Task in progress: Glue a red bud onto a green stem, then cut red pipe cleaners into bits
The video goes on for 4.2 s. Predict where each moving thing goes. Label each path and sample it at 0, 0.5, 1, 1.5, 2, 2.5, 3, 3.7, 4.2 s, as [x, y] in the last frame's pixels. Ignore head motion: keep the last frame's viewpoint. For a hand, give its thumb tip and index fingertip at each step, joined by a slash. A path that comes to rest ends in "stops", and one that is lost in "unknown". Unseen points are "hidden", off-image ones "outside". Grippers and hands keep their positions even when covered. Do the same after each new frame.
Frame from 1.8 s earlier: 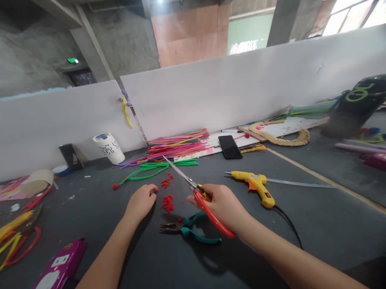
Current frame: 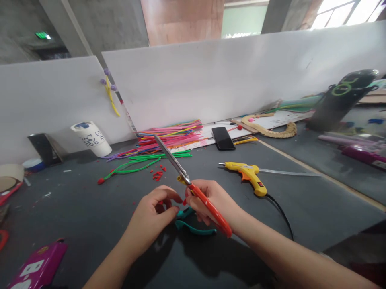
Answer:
scissors with red and yellow handles: [186, 179] [182, 190] [183, 179] [188, 182] [184, 199] [183, 200] [184, 200] [183, 200] [184, 197]
small red pipe cleaner bit: [184, 202] [177, 198] [170, 193] [166, 190] [145, 184] [143, 184] [143, 183] [141, 182] [147, 183]
left hand: [179, 208]/[180, 203] [183, 211]/[183, 209] [169, 195]/[166, 194] [165, 192]/[164, 192] [147, 185]/[147, 186] [144, 186]/[146, 189] [145, 186]/[147, 187] [144, 185]/[146, 186] [150, 186]/[150, 184]
right hand: [191, 204]/[188, 202] [187, 209]/[189, 208] [187, 199]/[195, 200] [181, 202]/[194, 207] [182, 216]/[194, 208] [181, 215]/[193, 210] [180, 214]/[195, 212] [178, 215]/[194, 214] [182, 212]/[197, 215]

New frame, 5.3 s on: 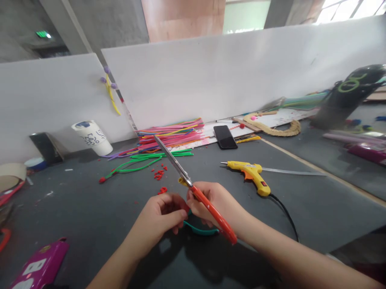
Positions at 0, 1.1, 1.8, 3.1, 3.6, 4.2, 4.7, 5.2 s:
scissors with red and yellow handles: [188, 181] [188, 198] [188, 198] [195, 178] [189, 182] [192, 180] [186, 195] [187, 196]
small red pipe cleaner bit: [187, 210] [150, 185] [148, 182] [176, 195] [184, 207] [177, 197] [149, 182] [147, 182]
left hand: [189, 212]/[187, 211] [154, 188]/[152, 189] [153, 187]/[151, 191] [176, 198]/[176, 201] [185, 208]/[186, 208] [177, 201]/[177, 201] [151, 185]/[152, 186] [150, 186]/[152, 186]
right hand: [194, 207]/[193, 207] [185, 220]/[200, 211] [188, 216]/[201, 208] [190, 199]/[191, 200] [190, 205]/[191, 206] [186, 201]/[194, 203] [189, 209]/[195, 203] [190, 210]/[197, 204]

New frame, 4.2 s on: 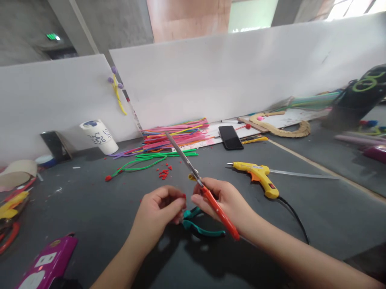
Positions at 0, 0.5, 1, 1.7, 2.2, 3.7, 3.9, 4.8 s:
scissors with red and yellow handles: [198, 180] [192, 195] [192, 196] [192, 196] [191, 195] [200, 180] [198, 192] [197, 199]
small red pipe cleaner bit: [184, 197] [157, 181] [155, 181] [153, 181] [153, 178] [183, 196] [166, 186] [156, 184]
left hand: [183, 200]/[183, 201] [159, 184]/[160, 185] [158, 185]/[159, 185] [157, 185]/[159, 188] [159, 185]/[159, 185] [184, 200]/[183, 200] [169, 188]/[168, 190] [162, 187]/[161, 186]
right hand: [193, 201]/[200, 204] [195, 209]/[201, 203] [196, 211]/[203, 204] [194, 211]/[205, 209] [195, 209]/[207, 210] [195, 201]/[202, 204] [199, 210]/[206, 205] [199, 212]/[209, 209]

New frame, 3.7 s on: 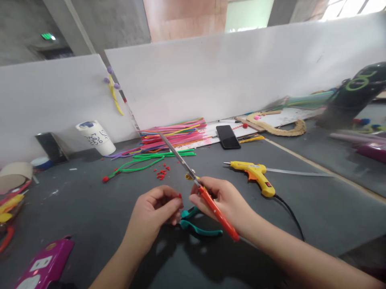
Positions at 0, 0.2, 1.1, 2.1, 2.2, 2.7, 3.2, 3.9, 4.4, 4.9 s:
scissors with red and yellow handles: [197, 180] [195, 192] [194, 199] [195, 186] [199, 180] [197, 182] [198, 181] [202, 165] stops
small red pipe cleaner bit: [180, 196] [163, 187] [152, 185] [167, 188] [174, 192] [187, 207] [186, 204] [167, 184] [159, 176] hidden
left hand: [181, 200]/[180, 200] [166, 189]/[164, 190] [158, 187]/[157, 187] [169, 192]/[167, 195] [176, 196]/[175, 201] [188, 204]/[189, 211] [184, 203]/[185, 206] [159, 185]/[157, 189] [156, 176]/[157, 180] [164, 185]/[167, 189]
right hand: [192, 201]/[199, 204] [195, 210]/[203, 204] [196, 212]/[206, 209] [192, 204]/[202, 209] [191, 201]/[196, 203] [189, 204]/[193, 206] [189, 202]/[192, 204] [194, 181]/[203, 187] [198, 183]/[204, 187] [197, 183]/[204, 186]

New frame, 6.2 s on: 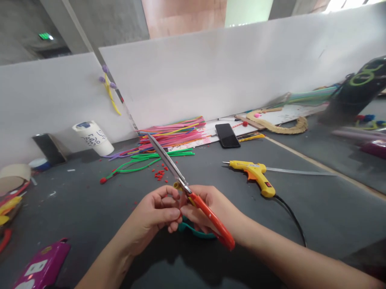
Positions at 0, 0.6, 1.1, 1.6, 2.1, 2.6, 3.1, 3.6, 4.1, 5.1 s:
scissors with red and yellow handles: [186, 189] [189, 193] [190, 184] [182, 188] [188, 193] [186, 200] [189, 197] [186, 201] [184, 201] [181, 202]
small red pipe cleaner bit: [180, 210] [182, 214] [182, 204] [178, 203] [147, 187] [142, 187] [140, 186] [139, 186] [137, 185] [134, 184]
left hand: [181, 211]/[179, 200] [184, 213]/[182, 218] [178, 209]/[180, 213] [178, 209]/[177, 208] [149, 190]/[150, 192] [143, 191]/[144, 195] [143, 189]/[143, 190] [141, 191]/[142, 192] [140, 191]/[141, 193] [138, 189]/[139, 192]
right hand: [185, 213]/[185, 213] [189, 216]/[189, 214] [186, 206]/[188, 207] [183, 207]/[185, 207] [188, 210]/[197, 203] [185, 214]/[199, 210] [182, 213]/[198, 213] [181, 218]/[198, 210] [181, 214]/[196, 210] [177, 216]/[194, 214]

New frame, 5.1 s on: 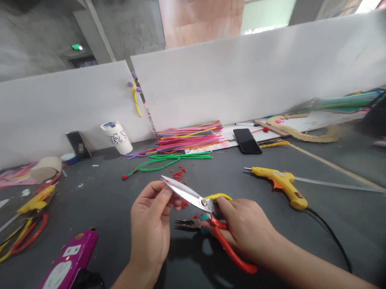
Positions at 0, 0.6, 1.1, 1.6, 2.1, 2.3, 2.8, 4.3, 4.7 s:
scissors with red and yellow handles: [206, 205] [209, 200] [218, 185] [214, 188] [217, 186] [214, 195] [211, 203] stops
small red pipe cleaner bit: [167, 181] [178, 182] [211, 208] [202, 200] [195, 193] [181, 185] [177, 184] [174, 184] [174, 183]
left hand: [171, 187]/[172, 190] [180, 187]/[181, 188] [215, 212]/[216, 220] [212, 216]/[213, 216] [198, 198]/[196, 199] [185, 189]/[184, 190] [181, 188]/[183, 190] [179, 188]/[182, 190] [178, 188]/[180, 190]
right hand: [204, 218]/[219, 218] [209, 216]/[224, 222] [213, 208]/[217, 211] [216, 212]/[218, 213] [215, 208]/[224, 210] [218, 212]/[224, 210] [216, 218]/[223, 215] [214, 221]/[225, 218] [216, 219]/[226, 218]

